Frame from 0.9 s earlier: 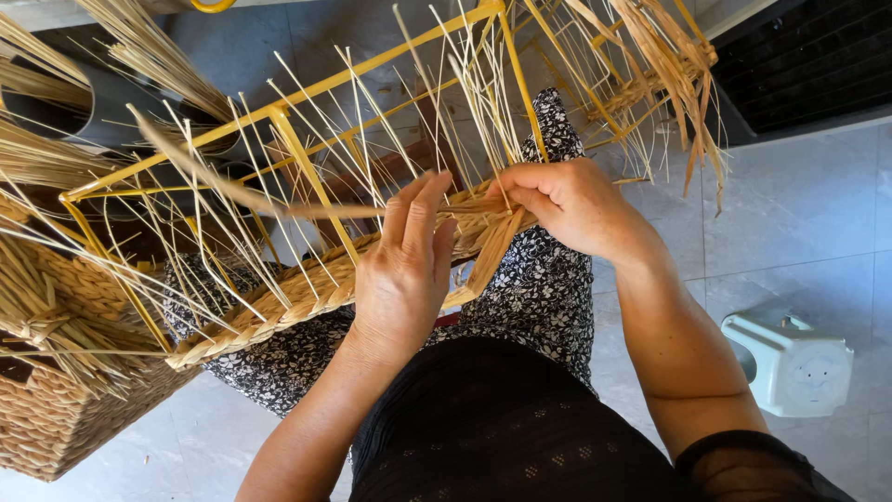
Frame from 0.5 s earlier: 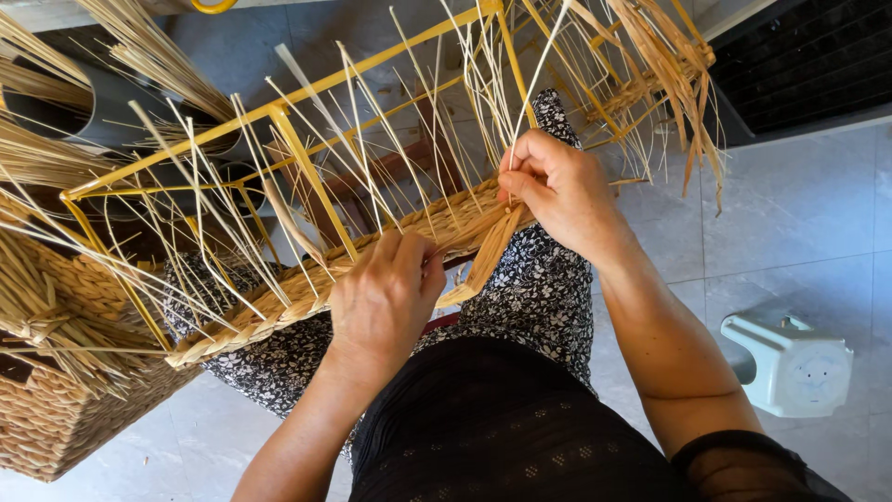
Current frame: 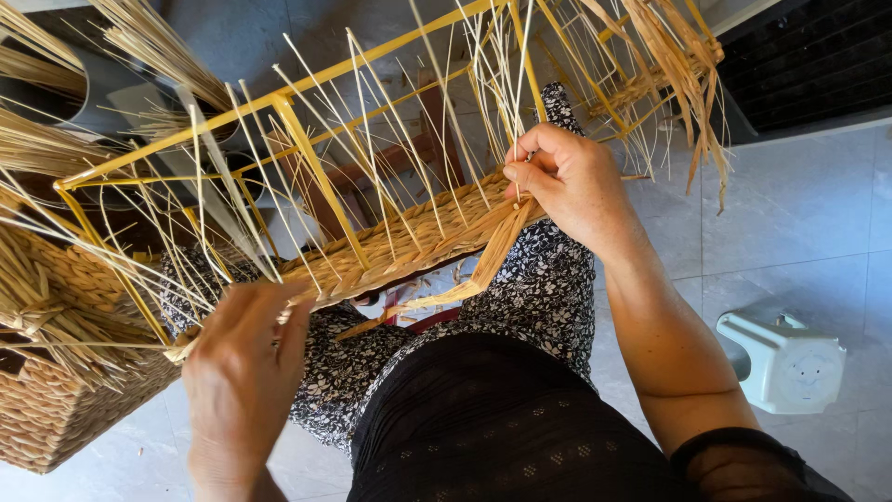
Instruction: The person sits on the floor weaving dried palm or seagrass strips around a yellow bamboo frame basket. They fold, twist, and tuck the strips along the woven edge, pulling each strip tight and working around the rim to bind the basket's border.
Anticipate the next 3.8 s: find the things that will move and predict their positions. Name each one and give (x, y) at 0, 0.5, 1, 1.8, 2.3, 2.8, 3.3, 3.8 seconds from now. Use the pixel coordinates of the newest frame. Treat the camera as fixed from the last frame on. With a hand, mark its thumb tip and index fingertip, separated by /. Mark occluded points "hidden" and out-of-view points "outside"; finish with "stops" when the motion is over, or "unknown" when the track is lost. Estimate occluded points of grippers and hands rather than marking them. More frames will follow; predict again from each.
yellow-framed woven basket: (332, 198) (330, 197) (329, 191) (319, 179) (335, 194) stops
dried seagrass strip: (355, 275) (347, 278) (347, 278) (347, 278) (347, 278) (317, 286) (287, 293) (340, 142)
bent dried seagrass strip: (481, 276) (511, 222) (350, 246) (268, 229) (398, 274) (261, 326) stops
left hand: (325, 298)/(316, 291) (470, 247)/(482, 213) (405, 186)/(445, 207) (399, 225)/(358, 143) (401, 285)/(383, 286) (455, 306)/(441, 267) (420, 250)/(438, 231) (448, 241)/(434, 227)
right hand: (510, 168)/(515, 165) (536, 158)/(530, 151) (495, 198)/(490, 187) (493, 187)/(482, 182) (495, 184)/(496, 181) (494, 186)/(495, 181) (496, 211)/(478, 189) (478, 205)/(476, 196)

